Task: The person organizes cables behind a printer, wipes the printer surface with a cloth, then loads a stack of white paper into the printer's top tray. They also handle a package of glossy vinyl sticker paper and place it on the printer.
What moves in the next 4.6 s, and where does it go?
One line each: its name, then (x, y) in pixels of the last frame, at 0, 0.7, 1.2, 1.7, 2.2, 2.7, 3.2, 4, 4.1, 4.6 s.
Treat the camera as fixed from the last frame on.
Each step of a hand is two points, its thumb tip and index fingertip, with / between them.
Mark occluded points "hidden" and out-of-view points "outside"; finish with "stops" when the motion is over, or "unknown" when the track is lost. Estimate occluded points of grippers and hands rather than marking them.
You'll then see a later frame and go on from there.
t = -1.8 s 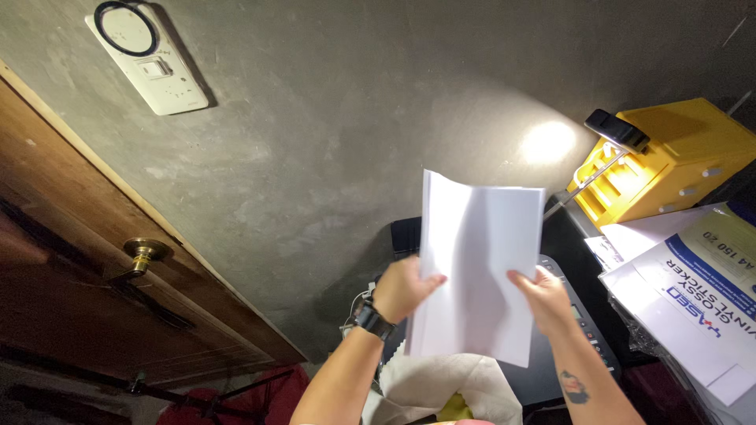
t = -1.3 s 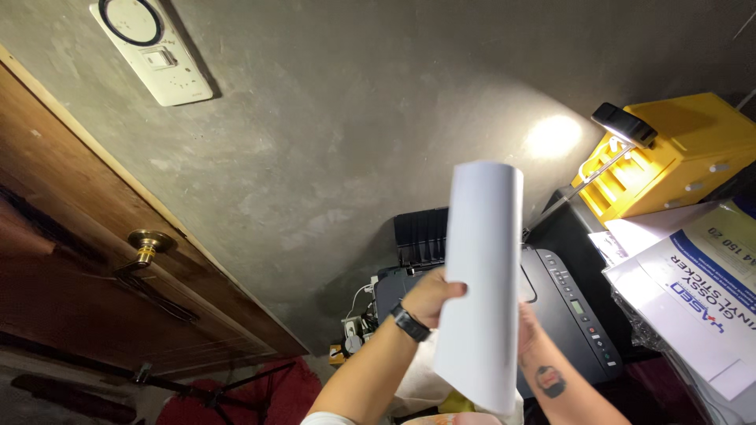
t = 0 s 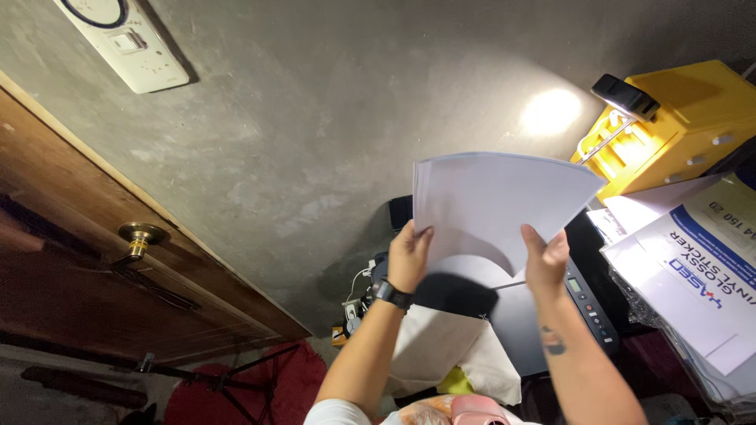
stack of white printer paper: (496, 215) (488, 220) (484, 222) (484, 222) (474, 223) (468, 287) (480, 254) (467, 282) (465, 265) (467, 258)
left hand: (432, 229)/(432, 223) (449, 229)/(444, 208) (449, 242)/(444, 234) (447, 240)/(436, 224) (443, 251)/(435, 235) (437, 292)/(453, 278) (438, 276)/(438, 272) (443, 281)/(467, 267) (428, 270)/(441, 262) (417, 269)/(422, 265)
right hand: (525, 229)/(535, 219) (521, 219)/(529, 198) (511, 243)/(516, 226) (513, 242)/(516, 227) (525, 239)/(520, 227) (506, 296)/(481, 295) (515, 271)/(513, 267) (499, 278)/(475, 274) (501, 267)/(490, 263) (503, 265)/(502, 265)

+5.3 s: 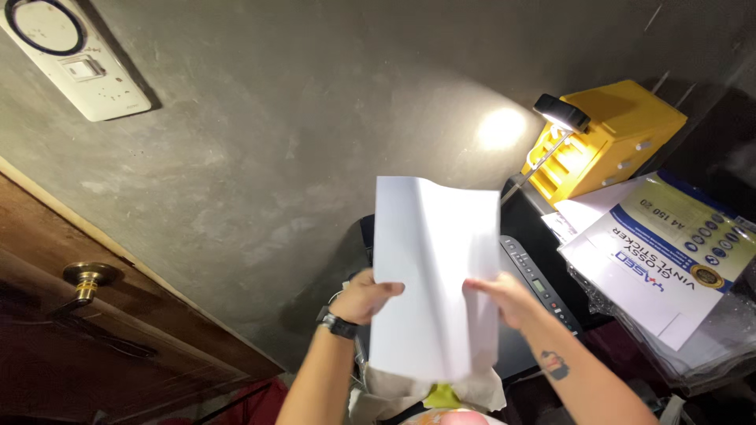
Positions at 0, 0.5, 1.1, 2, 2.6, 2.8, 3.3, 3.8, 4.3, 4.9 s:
stack of white printer paper: (435, 277) (440, 265) (446, 235) (454, 233) (455, 233) (457, 231) (460, 232) (456, 231) (465, 228) (469, 226)
left hand: (400, 286)/(410, 274) (388, 276)/(391, 275) (397, 254)/(402, 253) (411, 248)/(410, 238) (420, 243)/(418, 229) (424, 239)/(417, 218) (417, 209)/(419, 193) (398, 243)/(402, 237) (405, 217)/(411, 209) (420, 204)/(425, 183)
right hand: (465, 280)/(466, 285) (488, 268)/(482, 268) (482, 242)/(488, 238) (481, 241)/(491, 229) (489, 235)/(494, 219) (490, 231)/(498, 218) (506, 196)/(508, 186) (500, 237)/(494, 222) (519, 211)/(522, 205) (511, 196)/(521, 170)

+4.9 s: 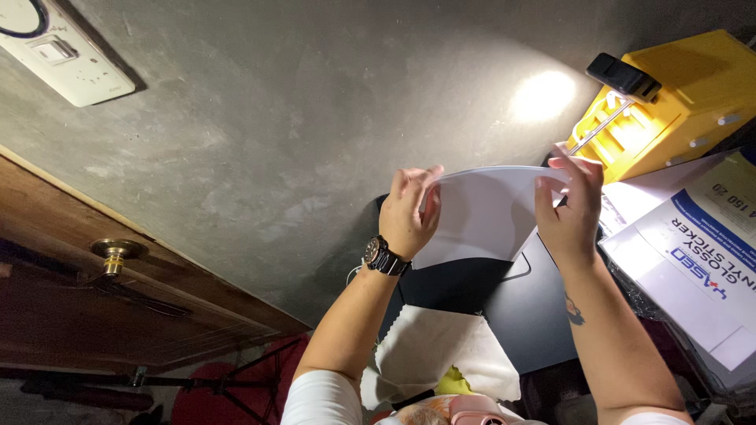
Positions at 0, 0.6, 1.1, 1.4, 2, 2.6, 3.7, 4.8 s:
stack of white printer paper: (487, 215) (482, 215) (485, 215) (482, 215) (488, 216) (483, 219) (465, 187) (447, 179)
left hand: (434, 187)/(440, 165) (418, 191)/(414, 181) (429, 202)/(417, 188) (416, 196)/(393, 173) (415, 203)/(410, 189) (412, 210)/(409, 189) (417, 222)/(406, 218) (408, 212)/(400, 214)
right hand: (540, 182)/(554, 153) (552, 183)/(559, 170) (552, 198)/(549, 183) (558, 192)/(574, 177) (565, 189)/(573, 189) (562, 192)/(566, 190) (506, 207)/(504, 205) (483, 194)/(483, 199)

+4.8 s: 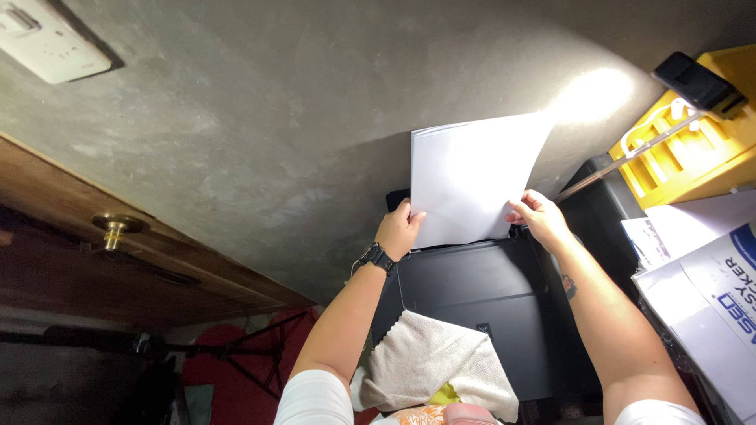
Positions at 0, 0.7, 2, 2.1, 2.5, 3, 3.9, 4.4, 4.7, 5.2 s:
stack of white printer paper: (472, 183) (469, 185) (460, 202) (460, 202) (445, 207) stops
white and yellow cloth: (437, 364) (437, 364) (437, 364) (437, 364) (437, 364) (437, 364) (540, 272) (522, 348) (431, 354) (383, 275)
left hand: (424, 213)/(414, 213) (423, 215)/(414, 213) (412, 236)/(406, 233) (406, 237)/(401, 231) (406, 240)/(405, 243) (421, 251)/(420, 254) (566, 274)/(581, 254) (561, 373)/(583, 344) (435, 378)/(454, 348) (385, 271)/(389, 263)
right hand: (512, 201)/(511, 206) (513, 200)/(513, 205) (504, 231)/(515, 228) (508, 231)/(519, 226) (505, 231)/(523, 224) (509, 227)/(520, 225) (587, 353)/(612, 338) (586, 361)/(625, 353) (561, 340)/(592, 335) (495, 345)/(536, 339)

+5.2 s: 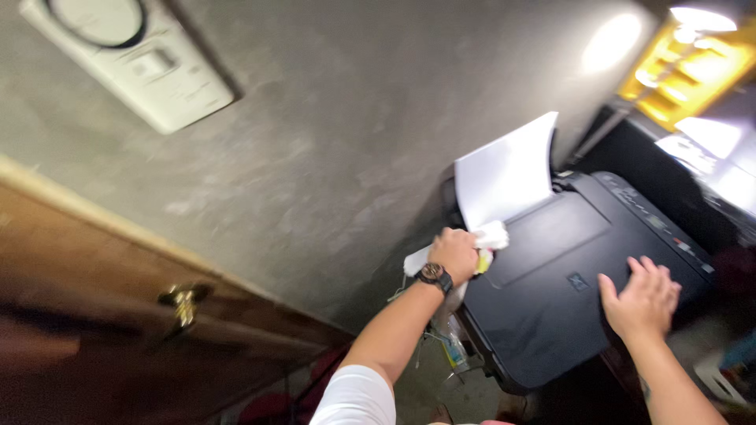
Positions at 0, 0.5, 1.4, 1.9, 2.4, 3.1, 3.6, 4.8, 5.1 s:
white and yellow cloth: (463, 257) (458, 256) (552, 350) (680, 311) (735, 316) stops
glossy vinyl sticker paper package: (738, 177) (738, 177) (738, 177) (738, 177) outside (737, 164) (705, 176) (705, 185) (702, 193)
left hand: (473, 248)/(471, 241) (468, 235)/(458, 238) (529, 373)/(548, 347) (621, 320)/(632, 293) (593, 254)/(589, 244) (683, 189)/(691, 169) (723, 152)/(738, 120) (755, 127)/(751, 119) (755, 121)/outside
right hand: (600, 278)/(635, 258) (591, 277)/(628, 260) (612, 287)/(636, 277) outside outside outside outside outside outside

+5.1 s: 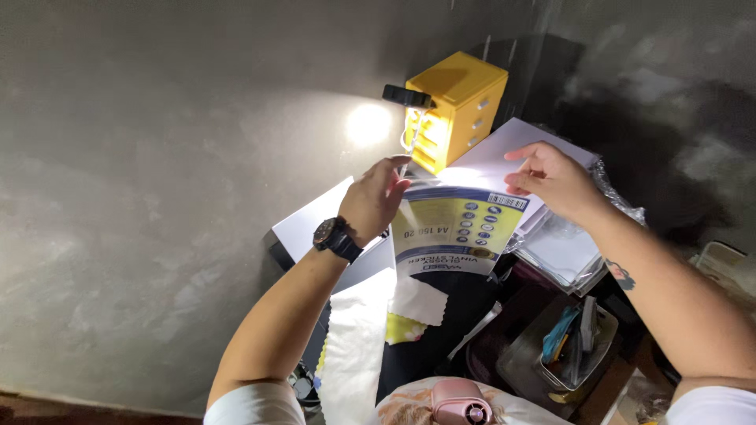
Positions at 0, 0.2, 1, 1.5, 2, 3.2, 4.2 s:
glossy vinyl sticker paper package: (451, 230) (448, 234) (459, 230) (432, 233) (387, 286) (407, 310) (407, 310)
stack of loose white sheets: (508, 159) (508, 159) (508, 159) (508, 159) (544, 168) (538, 204) (382, 263)
plastic-wrapped paper pack: hidden hidden hidden (497, 246) (492, 236) (568, 215) (595, 178)
left hand: (406, 183)/(403, 161) (404, 180)/(401, 161) (423, 180)/(429, 169) (390, 202)/(396, 191) (313, 277)/(318, 274) (457, 239)/(446, 229) (328, 297)/(338, 292)
right hand: (507, 179)/(507, 160) (507, 176)/(501, 163) (507, 202)/(503, 199) (576, 219)/(587, 212) (555, 204)/(550, 210) (590, 253)/(588, 237) (626, 233)/(630, 218)

